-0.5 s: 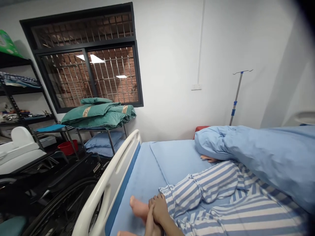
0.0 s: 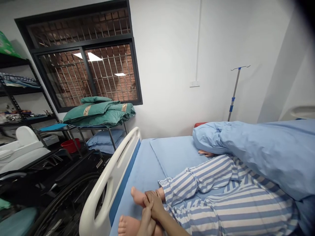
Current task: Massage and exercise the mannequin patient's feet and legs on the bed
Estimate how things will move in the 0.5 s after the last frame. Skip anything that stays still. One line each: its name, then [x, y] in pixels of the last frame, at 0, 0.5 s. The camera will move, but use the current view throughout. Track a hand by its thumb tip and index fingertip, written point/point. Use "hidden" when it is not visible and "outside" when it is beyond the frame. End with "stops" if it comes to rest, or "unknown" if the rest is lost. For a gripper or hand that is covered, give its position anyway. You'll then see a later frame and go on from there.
right hand: [147, 196]/[144, 195] [141, 200]/[142, 205]

